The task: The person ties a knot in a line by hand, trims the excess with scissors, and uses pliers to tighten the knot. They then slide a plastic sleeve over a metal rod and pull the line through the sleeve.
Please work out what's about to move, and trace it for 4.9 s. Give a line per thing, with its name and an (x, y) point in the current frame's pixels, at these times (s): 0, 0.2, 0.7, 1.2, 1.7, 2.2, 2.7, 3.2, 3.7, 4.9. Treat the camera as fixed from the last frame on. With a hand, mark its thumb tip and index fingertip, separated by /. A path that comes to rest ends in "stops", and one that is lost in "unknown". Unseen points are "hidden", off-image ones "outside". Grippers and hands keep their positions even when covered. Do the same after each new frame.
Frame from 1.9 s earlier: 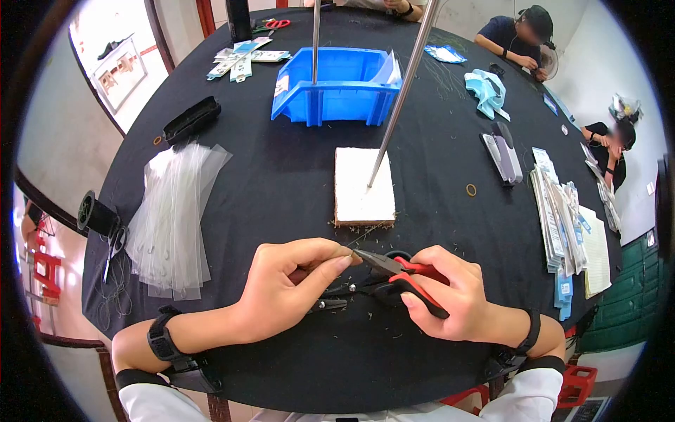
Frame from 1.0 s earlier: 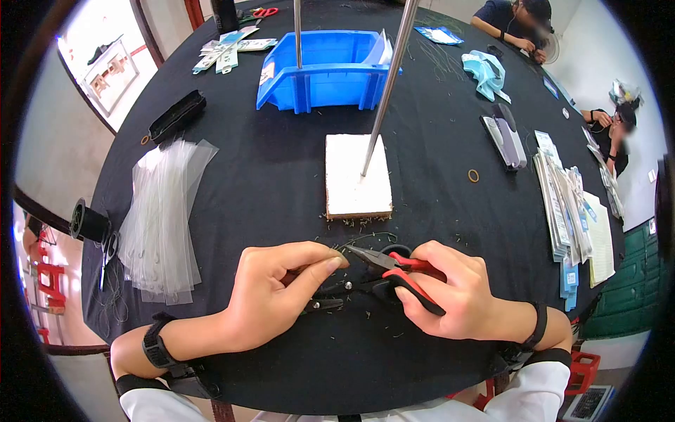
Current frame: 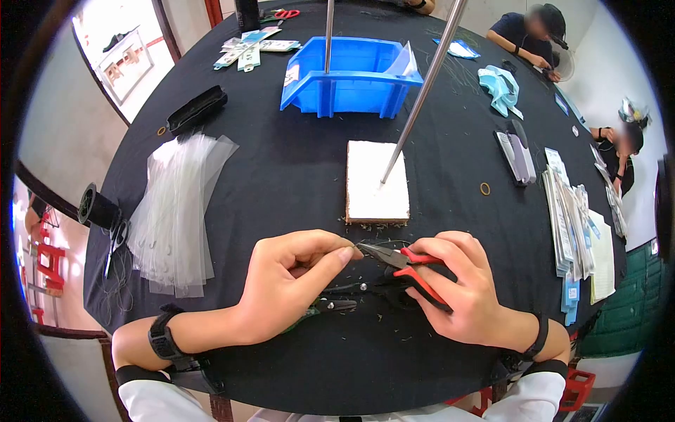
red-handled needle-nose pliers: (404, 262) (407, 256) (409, 257) (444, 242) (415, 252) (410, 267) (415, 257) (412, 261) (411, 269) (413, 273)
thin green fishing line with hook: (355, 247) (354, 245) (356, 247) (357, 249) (357, 246) (360, 254) (359, 250) (359, 253) (361, 256) (367, 262)
left hand: (344, 254)/(352, 257) (344, 252)/(351, 257) (347, 251)/(356, 258) (347, 250)/(356, 259) (347, 250)/(356, 261) (353, 262)/(362, 269) (349, 254)/(357, 265) (352, 259)/(359, 265) (350, 267)/(356, 268) (355, 274)/(360, 272)
right hand: (413, 295)/(415, 270) (415, 294)/(415, 266) (417, 293)/(418, 268) (433, 286)/(417, 266) (417, 284)/(414, 253) (413, 290)/(417, 267) (415, 285)/(418, 258) (415, 285)/(416, 256) (412, 290)/(419, 269) (408, 294)/(429, 288)

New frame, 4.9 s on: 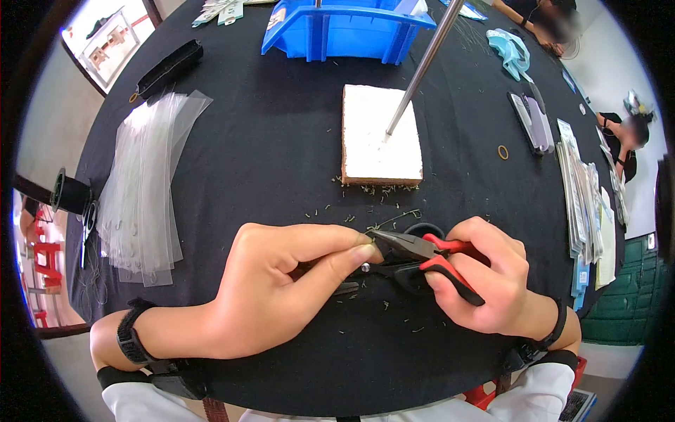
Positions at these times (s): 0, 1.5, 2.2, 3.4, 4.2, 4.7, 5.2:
red-handled needle-nose pliers: (430, 251) (451, 215) (412, 256) (432, 273) (432, 285) (426, 279) (429, 278)
thin green fishing line with hook: (372, 237) (393, 290) (401, 303) (360, 232) (379, 259) (373, 251) (373, 250)
left hand: (357, 254)/(363, 250) (369, 296)/(379, 291) (376, 307)/(382, 305) (335, 246)/(333, 235) (353, 273)/(346, 261) (350, 266)/(341, 256) (348, 267)/(343, 254)
right hand: (423, 278)/(451, 270) (444, 258)/(437, 247) (415, 311)/(418, 288) (423, 319)/(405, 290) (419, 320)/(420, 299) (420, 319)/(413, 304) (420, 318)/(412, 298)

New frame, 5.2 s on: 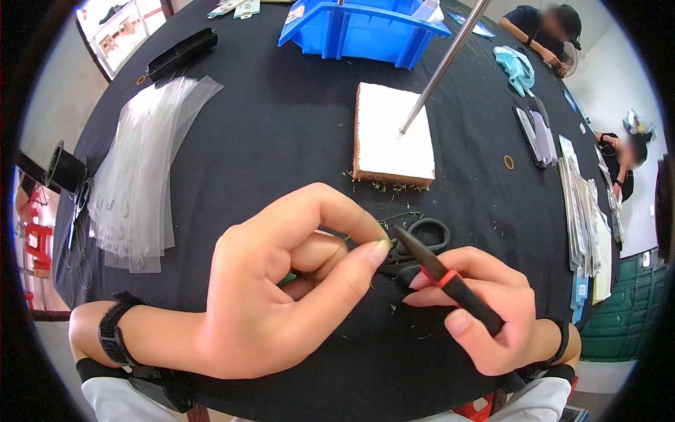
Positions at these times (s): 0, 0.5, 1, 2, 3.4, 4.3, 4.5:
red-handled needle-nose pliers: (444, 276) (439, 277) (442, 270) (452, 262) (453, 265) (454, 273) (456, 273)
thin green fishing line with hook: (391, 241) (391, 241) (385, 229) (390, 227) (395, 241) (391, 253) (390, 251)
left hand: (363, 257)/(358, 244) (365, 258)/(356, 244) (368, 242)/(362, 233) (379, 227)/(377, 226) (386, 246)/(381, 245) (380, 263)/(372, 255) (373, 268)/(373, 256)
right hand: (434, 319)/(425, 299) (430, 320)/(423, 301) (431, 316)/(438, 289) (437, 298)/(451, 266) (429, 303)/(453, 270) (432, 307)/(461, 284) (426, 313)/(465, 287)

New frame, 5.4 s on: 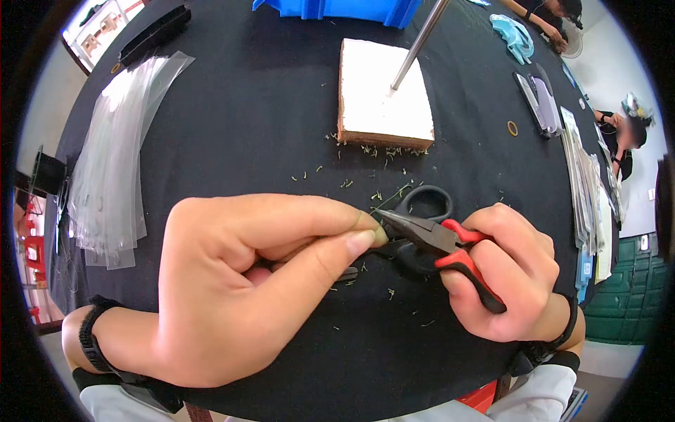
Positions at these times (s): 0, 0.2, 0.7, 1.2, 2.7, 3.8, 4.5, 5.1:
red-handled needle-nose pliers: (451, 245) (449, 245) (446, 244) (452, 234) (462, 187) stops
thin green fishing line with hook: (377, 224) (375, 225) (374, 226) (371, 217) (425, 299) stops
left hand: (343, 237)/(356, 238) (338, 237)/(350, 241) (343, 236)/(354, 241) (345, 227)/(353, 232) (397, 313)/(412, 294) (395, 314)/(397, 298) (396, 307)/(393, 295) (398, 308)/(397, 294)
right hand: (449, 269)/(471, 258) (447, 270)/(471, 259) (448, 271)/(469, 259) (442, 272)/(467, 256) (438, 293)/(443, 293) (427, 302)/(439, 293) (429, 295)/(436, 288) (435, 297)/(440, 290)

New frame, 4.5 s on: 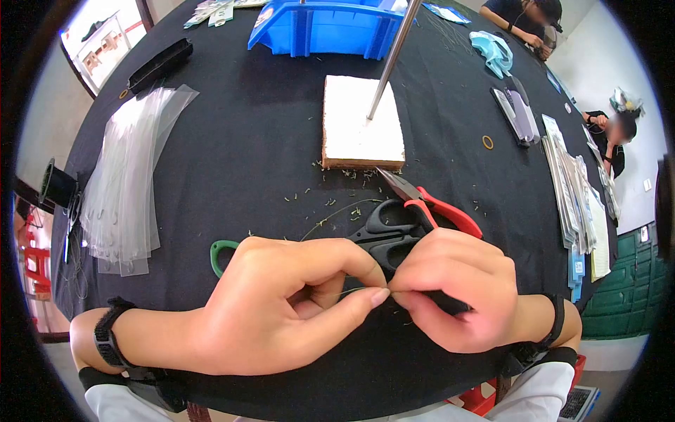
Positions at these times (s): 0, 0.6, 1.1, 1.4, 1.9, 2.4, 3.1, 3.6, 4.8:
red-handled needle-nose pliers: (419, 198) (419, 198) (411, 190) (438, 189) stops
black scissors: (370, 238) (370, 238) (370, 238) (370, 238) (389, 234) (416, 233) (417, 254) stops
thin green fishing line with hook: (389, 289) (391, 293) (343, 209) (330, 192) (327, 189) (341, 201) (348, 206) (344, 205) (342, 203)
left hand: (370, 299)/(367, 290) (371, 300)/(371, 290) (323, 219)/(320, 214) (313, 203)/(311, 200) (302, 198)/(306, 193) (309, 209)/(314, 198) (320, 218)/(318, 210) stops
right hand: (402, 292)/(402, 282) (406, 293)/(406, 284) (437, 237)/(426, 202) (459, 215)/(450, 182) (431, 270)/(433, 240) (435, 302)/(416, 246) (424, 295)/(413, 261) (421, 293)/(418, 261) (417, 288)/(419, 271)

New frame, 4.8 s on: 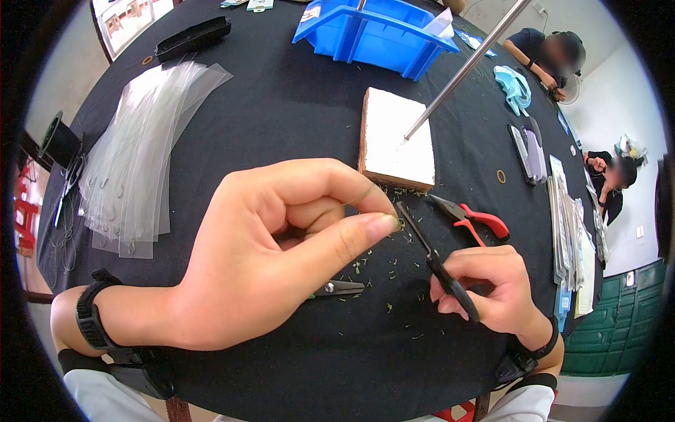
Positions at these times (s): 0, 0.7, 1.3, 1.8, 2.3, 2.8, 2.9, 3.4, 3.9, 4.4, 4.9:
black scissors: (441, 272) (407, 277) (395, 282) stops
thin green fishing line with hook: (397, 220) (369, 207) (357, 236) (385, 243) (381, 260) (381, 263) (381, 263) (378, 268) stops
left hand: (375, 228)/(371, 220) (341, 220)/(344, 216) (308, 180)/(270, 209) (348, 246)/(361, 212) (351, 263)/(366, 253) (349, 265)/(363, 255) (347, 265)/(364, 256) (348, 268)/(364, 264) (345, 267)/(361, 260) (346, 268)/(355, 258) (347, 272)/(357, 263)
right hand: (434, 305)/(435, 289) (439, 284)/(438, 257) (408, 229)/(413, 217) (403, 248)/(410, 234) (399, 262)/(405, 248) (398, 262)/(411, 255) (398, 263)/(410, 256) (397, 271)/(401, 259) (394, 272)/(402, 266) (396, 267)/(397, 262) (392, 273)/(403, 269)

